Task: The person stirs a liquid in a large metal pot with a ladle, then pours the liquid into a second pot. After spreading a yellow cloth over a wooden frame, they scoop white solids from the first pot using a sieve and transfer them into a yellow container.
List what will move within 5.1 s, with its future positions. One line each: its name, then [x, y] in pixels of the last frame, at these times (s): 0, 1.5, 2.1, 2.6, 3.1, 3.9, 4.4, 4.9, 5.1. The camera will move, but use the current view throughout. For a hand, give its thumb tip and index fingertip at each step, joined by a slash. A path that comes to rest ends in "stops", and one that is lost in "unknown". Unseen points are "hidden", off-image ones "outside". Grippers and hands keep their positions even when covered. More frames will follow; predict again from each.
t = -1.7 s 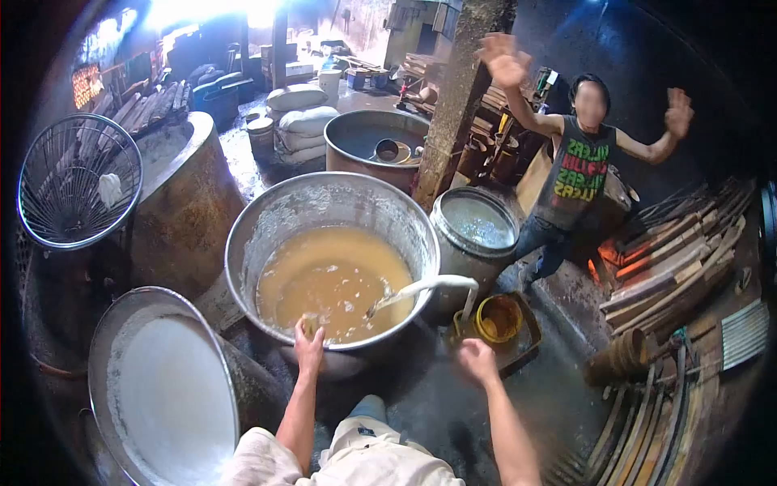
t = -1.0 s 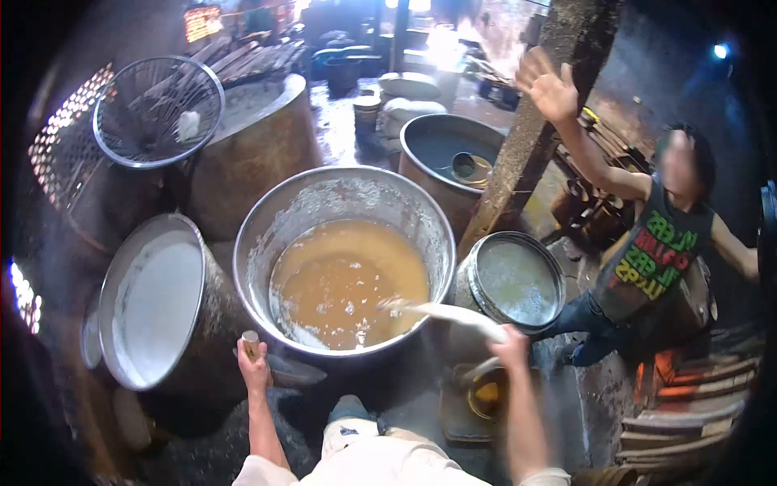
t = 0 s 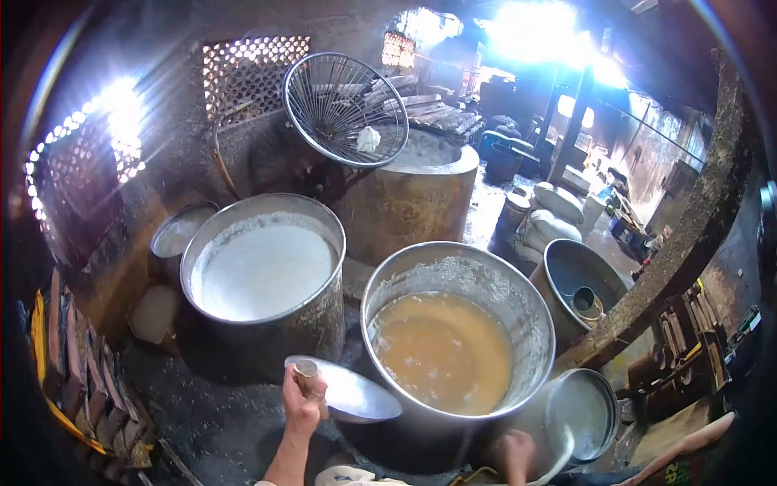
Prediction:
wide metal ladle with wooden handle: [346, 390] [470, 323] [428, 355] [409, 311] [333, 321] [443, 367] [424, 343] [387, 306] [342, 320]
left hand: [326, 378]/[310, 371] [320, 417]/[318, 417] [312, 446]/[312, 447] [302, 448]/[303, 448] [275, 470]/[280, 472] [311, 431]/[309, 434] [297, 443]/[296, 444] [294, 454]/[296, 455] [282, 464]/[285, 465]
right hand: [509, 438]/[511, 432] [480, 337]/[480, 342] [429, 386]/[430, 387] [422, 355]/[424, 356] [361, 364]/[372, 364] [447, 391]/[449, 392] [421, 375]/[423, 375] [391, 356]/[392, 355] [365, 367]/[370, 365]

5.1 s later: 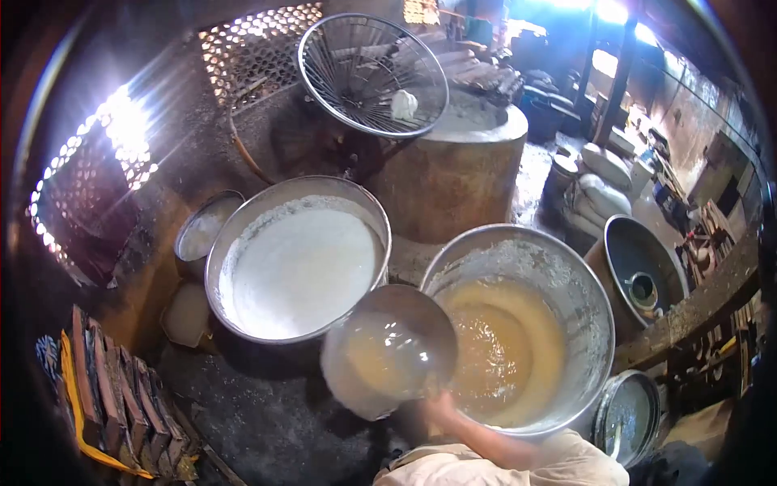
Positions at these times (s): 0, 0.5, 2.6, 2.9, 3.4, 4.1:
wide metal ladle with wooden handle: [395, 344] [496, 317] [466, 322] [526, 317] [482, 360] [481, 320]
left hand: [332, 484]/[335, 482] [333, 445]/[333, 444] [341, 446]/[340, 446] [359, 456]/[356, 457] [371, 463]/[376, 464] [355, 459]/[356, 457]
right hand: [423, 398]/[428, 395] [507, 360]/[510, 359] [492, 365]/[500, 362] [540, 345]/[550, 342] [486, 392]/[485, 392] [475, 375]/[478, 373]

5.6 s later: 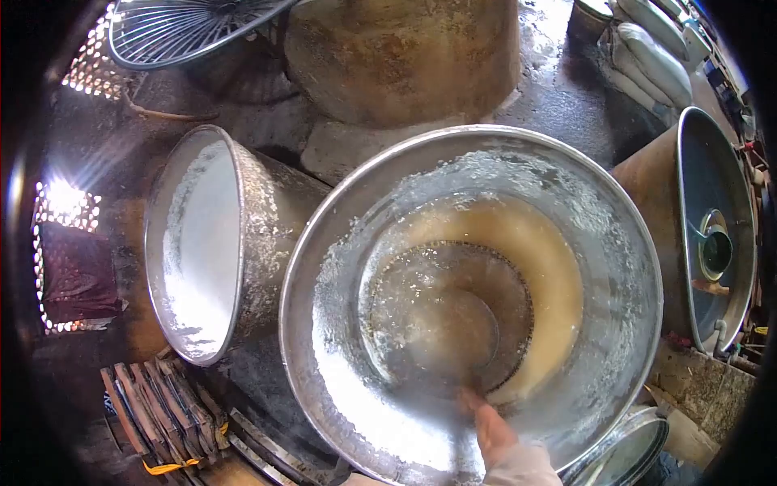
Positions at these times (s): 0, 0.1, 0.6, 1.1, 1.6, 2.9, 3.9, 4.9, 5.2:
wide metal ladle with wooden handle: [453, 334] [446, 339] [481, 410] outside [594, 431] [473, 402] [569, 450] [426, 341] [431, 377]
left hand: outside/[289, 485] outside [285, 455]/[289, 447] [288, 440]/[289, 446] [281, 448]/[284, 444] [291, 455]/[294, 451] [279, 443]/[283, 438] outside [291, 465]/[293, 462]
right hand: [456, 384]/[458, 381] [445, 390]/[447, 390] [436, 462]/[437, 461] outside [506, 463]/[509, 459] [430, 455]/[435, 452] [488, 473]/[491, 467] [424, 398]/[426, 397] [405, 438]/[408, 436]

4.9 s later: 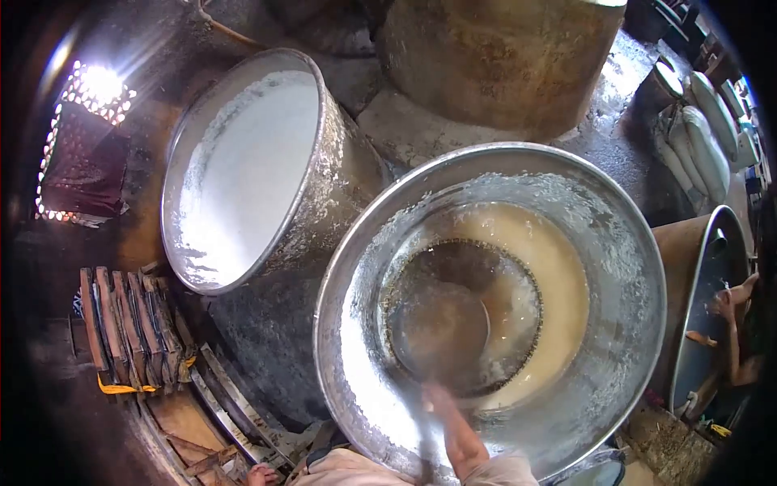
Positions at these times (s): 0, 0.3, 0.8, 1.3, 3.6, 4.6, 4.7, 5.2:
wide metal ladle with wooden handle: [442, 330] [462, 365] outside outside [394, 368] [436, 334] [435, 334] [307, 381]
left hand: [263, 464]/[266, 462] [266, 422]/[268, 419] [280, 394]/[282, 399] [266, 398]/[271, 393] [257, 436]/[264, 432] [266, 449]/[268, 447] [269, 440]/[272, 437] [287, 431]/[292, 428]
right hand: [425, 385]/[426, 384] [414, 420]/[416, 418] outside outside [403, 427]/[423, 426] [414, 386]/[414, 387] [404, 394]/[409, 395] [317, 436]/[321, 434]

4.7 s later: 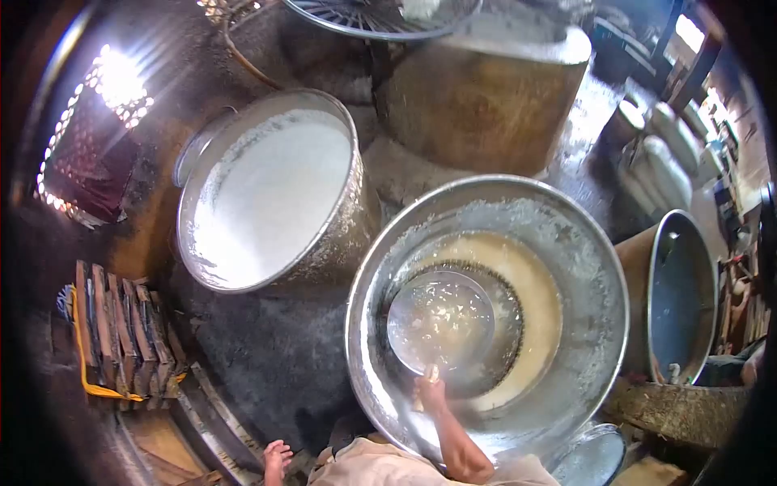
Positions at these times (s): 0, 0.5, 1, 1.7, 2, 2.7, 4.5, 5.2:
wide metal ladle with wooden handle: [441, 323] [357, 338] [412, 328] [451, 326] [442, 322] [354, 347] [420, 314] [338, 327]
left hand: [279, 442]/[282, 439] [292, 439]/[296, 436] [282, 423]/[286, 418] [276, 465]/[277, 464] [278, 455]/[282, 454] [293, 435]/[298, 433] [279, 425]/[282, 421] [271, 427]/[273, 430]
right hand: [417, 378]/[422, 379] [353, 404]/[357, 401] [420, 392]/[428, 392] [460, 360]/[461, 356] [432, 371]/[434, 371] [357, 415]/[360, 414] [400, 386]/[404, 384] [360, 397]/[370, 393]

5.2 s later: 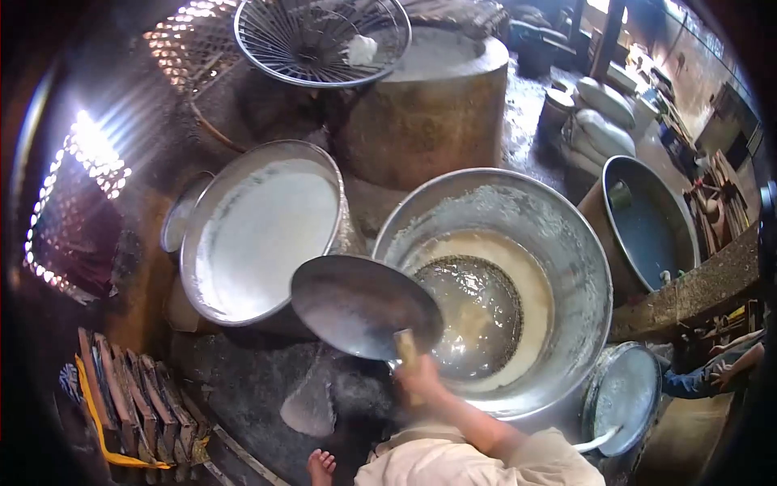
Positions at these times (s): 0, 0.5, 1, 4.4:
wide metal ladle with wooden handle: [367, 309] [508, 285] [460, 326] hidden
left hand: [318, 449]/[320, 452] [345, 453]/[345, 448] [335, 460]/[337, 458] unknown
right hand: [402, 366]/[409, 361] [531, 313]/[539, 306] [465, 368]/[463, 369] unknown

